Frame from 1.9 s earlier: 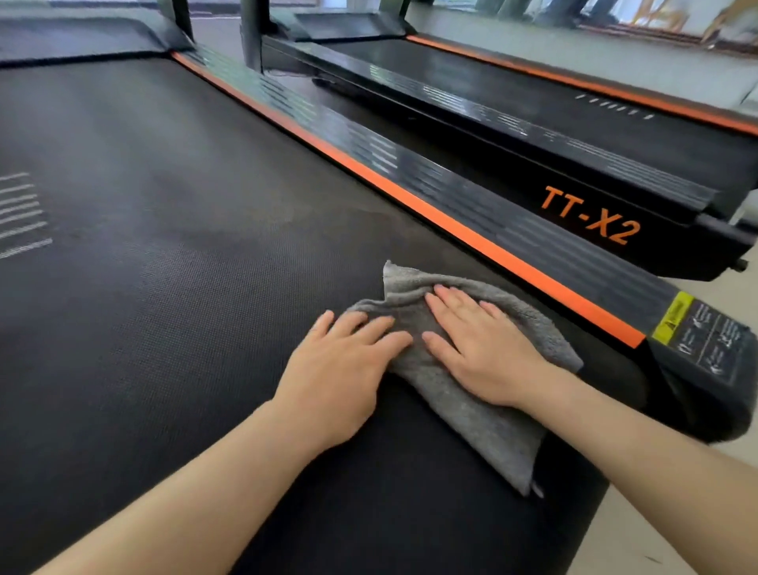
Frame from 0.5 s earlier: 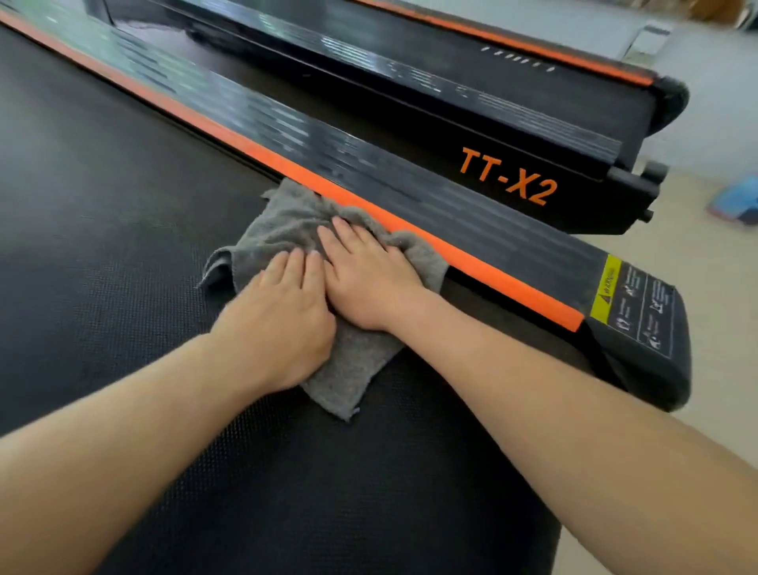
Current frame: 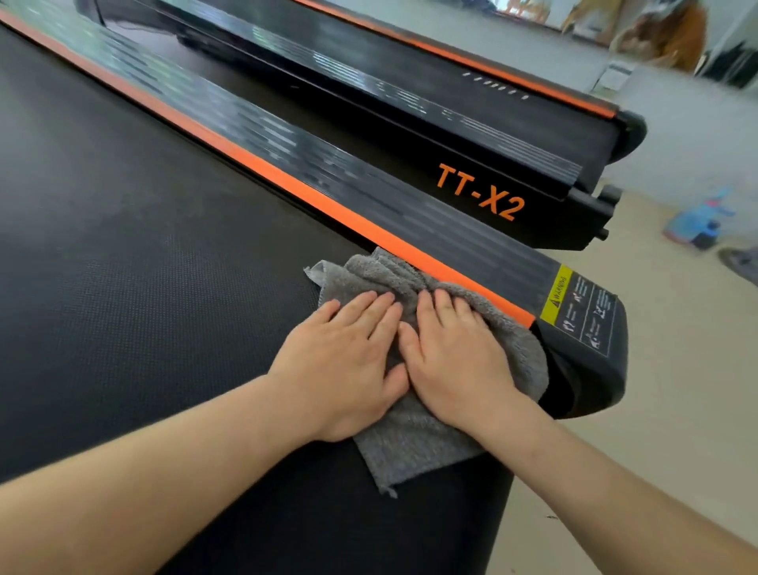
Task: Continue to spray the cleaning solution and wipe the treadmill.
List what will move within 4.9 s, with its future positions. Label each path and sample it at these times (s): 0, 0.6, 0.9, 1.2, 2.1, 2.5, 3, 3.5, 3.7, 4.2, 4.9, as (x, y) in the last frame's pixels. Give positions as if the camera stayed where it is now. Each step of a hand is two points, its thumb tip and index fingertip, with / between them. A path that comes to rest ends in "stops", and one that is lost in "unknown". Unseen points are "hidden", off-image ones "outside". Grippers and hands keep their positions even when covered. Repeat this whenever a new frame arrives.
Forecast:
grey cleaning cloth: (426, 356) (404, 369) (454, 395) (339, 328) outside outside outside outside outside outside outside
left hand: (412, 360)/(404, 290) (411, 398)/(377, 323) (462, 424)/(443, 330) (329, 346)/(291, 278) outside outside outside unknown
right hand: (406, 322)/(421, 287) (401, 343)/(416, 293) (458, 370)/(479, 329) (318, 297)/(347, 255) outside outside outside outside outside outside outside

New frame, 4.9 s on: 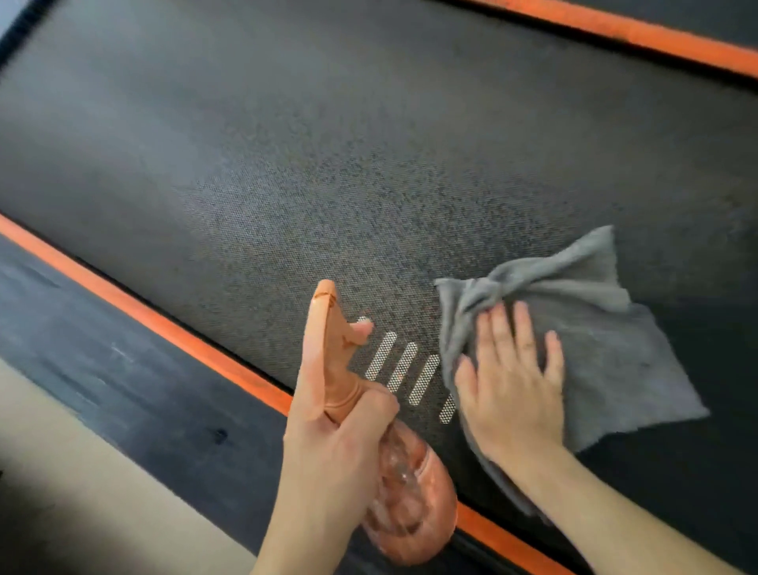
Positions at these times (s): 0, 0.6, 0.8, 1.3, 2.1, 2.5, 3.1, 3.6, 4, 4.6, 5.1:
grey cleaning cloth: (563, 356) (408, 318) (424, 297) (339, 264) (299, 270) (315, 285) (506, 374) (620, 446) (631, 440) (523, 429) (535, 428)
clear orange spray bottle: (381, 451) (324, 425) (259, 400) (174, 323) (49, 325) (68, 337) (83, 341) stops
left hand: (396, 398)/(362, 331) (330, 318)/(308, 283) (251, 294)/(245, 286) (131, 215)/(116, 189) outside (80, 360)/(2, 361) (493, 368)/(473, 336) (577, 413)/(559, 390) (529, 413)/(490, 353) (371, 410)/(376, 359) (490, 324)/(487, 323)
right hand: (465, 357)/(483, 316) (319, 356)/(322, 317) (387, 310)/(376, 274) (285, 335)/(268, 294) (286, 321)/(256, 279) (306, 338)/(297, 288) (535, 424)/(525, 375) (632, 468)/(685, 391) (613, 496)/(612, 437) (543, 450)/(542, 406) (589, 494)/(563, 464)

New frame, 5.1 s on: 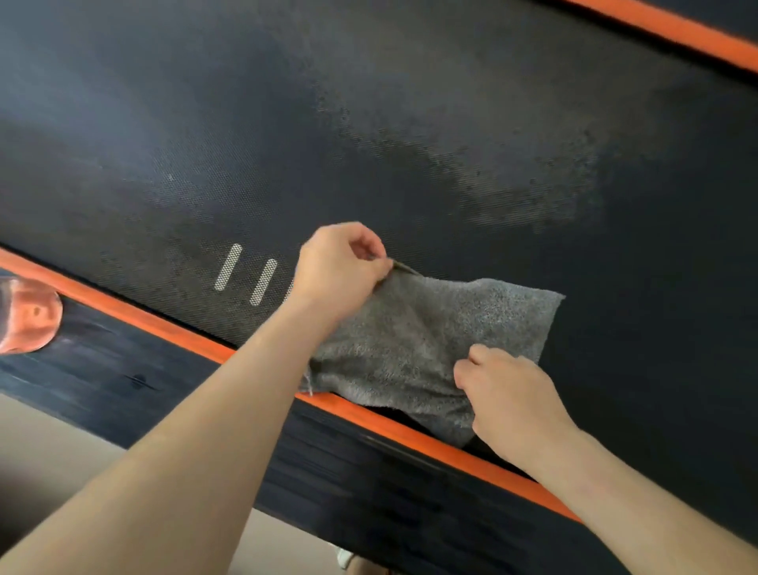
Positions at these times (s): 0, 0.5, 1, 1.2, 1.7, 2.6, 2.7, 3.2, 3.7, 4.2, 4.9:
grey cleaning cloth: (426, 344) (424, 326) (330, 281) (445, 326) (375, 298) (290, 263) (281, 265) (265, 265) (241, 254) (263, 274) (207, 243)
clear orange spray bottle: (9, 314) (9, 314) (9, 314) (9, 314) (9, 314) (9, 314) (9, 314) (9, 314) (9, 314) (9, 314) outside
left hand: (387, 259)/(381, 257) (425, 346)/(422, 316) (295, 289)/(284, 247) (429, 343)/(421, 297) (303, 299)/(310, 260) (212, 313)/(231, 267) (221, 325)/(234, 280) (197, 316)/(207, 284) (117, 354)/(139, 338) (92, 391)/(124, 335) outside
right hand: (471, 390)/(453, 371) (437, 358)/(445, 312) (308, 318)/(314, 268) (435, 373)/(448, 322) (323, 334)/(332, 284) (253, 311)/(252, 266) (252, 311)/(249, 266) (230, 309)/(243, 266) (188, 270)/(198, 226) (232, 302)/(253, 242) (129, 280)/(131, 222)

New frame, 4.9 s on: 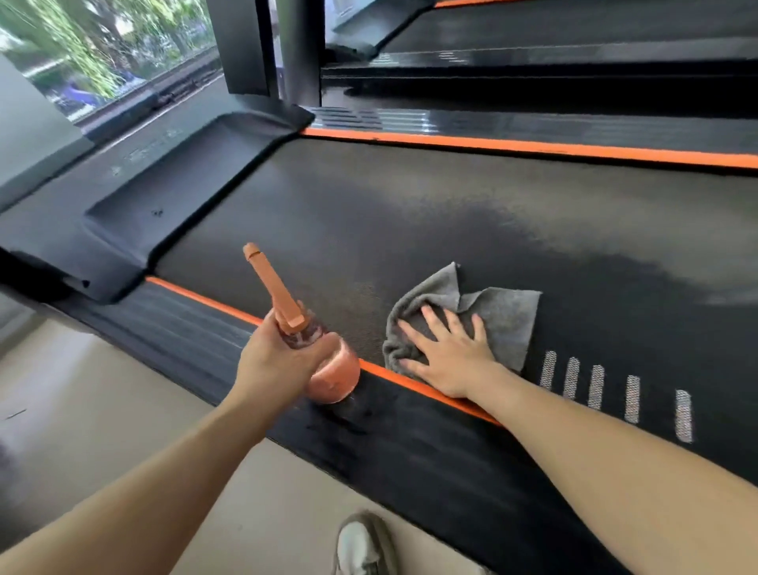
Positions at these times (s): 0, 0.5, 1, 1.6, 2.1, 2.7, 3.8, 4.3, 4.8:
grey cleaning cloth: (459, 328) (506, 327) (456, 324) (439, 299) (413, 319) (344, 304) (474, 338) (476, 334) (458, 310)
clear orange spray bottle: (310, 344) (362, 324) (337, 338) (317, 384) (281, 322) (213, 300) (204, 306) stops
left hand: (343, 333)/(317, 323) (380, 311)/(373, 269) (354, 285)/(347, 272) (321, 326)/(313, 324) (278, 271)/(265, 267) (206, 261)/(180, 252) (453, 365)/(456, 344) (401, 327)/(419, 319) (377, 273)/(391, 255)
right hand: (397, 359)/(397, 318) (458, 330)/(474, 294) (426, 326)/(441, 290) (400, 304)/(416, 273) (415, 353)/(415, 309) (320, 336)/(322, 302) (476, 373)/(472, 323) (482, 387)/(462, 359) (489, 317)/(479, 314)

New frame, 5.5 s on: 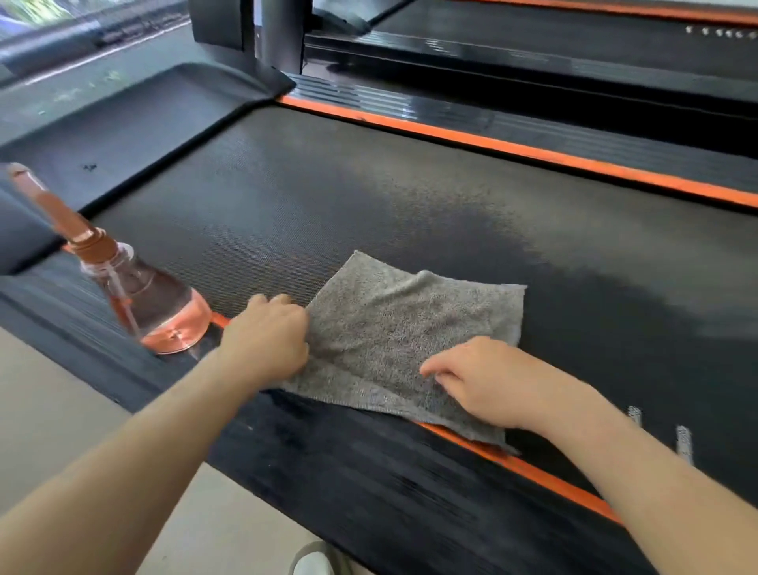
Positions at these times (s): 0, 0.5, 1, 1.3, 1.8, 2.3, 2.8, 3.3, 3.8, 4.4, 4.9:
grey cleaning cloth: (403, 344) (368, 316) (473, 350) (352, 298) (440, 332) (391, 325) (339, 302) (388, 319) (273, 266) (231, 246) (285, 285)
clear orange spray bottle: (136, 285) (136, 285) (136, 285) (136, 285) (136, 285) (136, 285) (136, 285) (136, 285) (123, 271) (141, 269) (118, 262)
left hand: (298, 336)/(297, 331) (335, 315)/(311, 279) (467, 353)/(456, 313) (325, 290)/(304, 261) (434, 340)/(421, 294) (274, 341)/(271, 326) (291, 338)/(256, 362) (265, 370)/(279, 355) (90, 277)/(81, 219) (137, 240)/(116, 184) (117, 227)/(117, 172)
right hand: (430, 362)/(410, 360) (340, 330)/(341, 298) (462, 381)/(481, 353) (324, 314)/(334, 273) (423, 369)/(447, 330) (392, 379)/(393, 318) (302, 353)/(303, 332) (360, 360)/(362, 328) (231, 311)/(220, 274) (186, 279)/(197, 278) (254, 311)/(261, 293)

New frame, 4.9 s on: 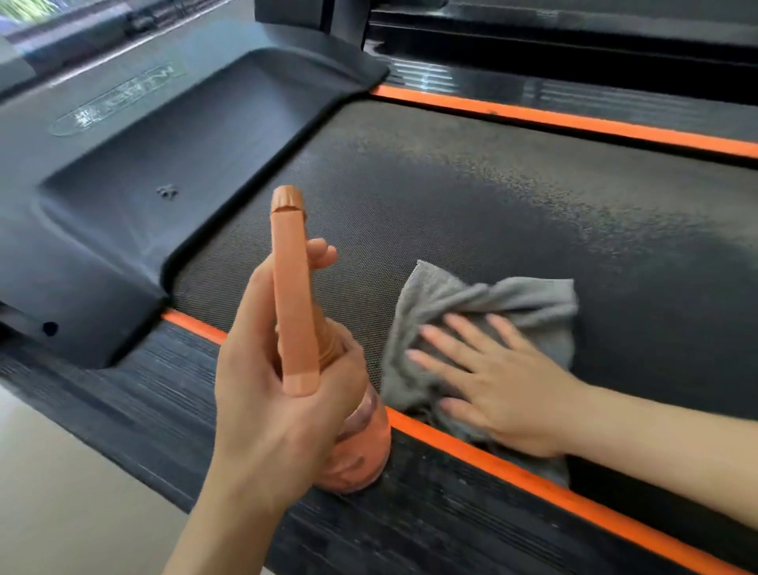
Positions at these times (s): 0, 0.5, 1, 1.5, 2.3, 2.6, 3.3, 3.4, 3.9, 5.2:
grey cleaning cloth: (480, 356) (458, 333) (392, 313) (412, 261) (303, 294) (494, 247) (556, 360) (558, 362) (410, 322) (420, 335)
clear orange spray bottle: (326, 379) (317, 397) (259, 416) (213, 377) (127, 324) (125, 315) (127, 324) stops
left hand: (370, 342)/(333, 232) (389, 292)/(368, 275) (336, 298)/(303, 333) (253, 250)/(233, 289) (118, 237)/(70, 189) (125, 282)/(83, 256) (523, 383)/(508, 345) (521, 381)/(499, 337) (397, 366)/(383, 352) (459, 343)/(413, 295)
right hand: (450, 399)/(433, 361) (445, 357)/(435, 322) (372, 320)/(355, 273) (393, 259)/(396, 228) (280, 347)/(270, 306) (444, 278)/(461, 240) (588, 470)/(512, 403) (556, 455)/(514, 401) (458, 425)/(443, 382) (507, 413)/(493, 399)

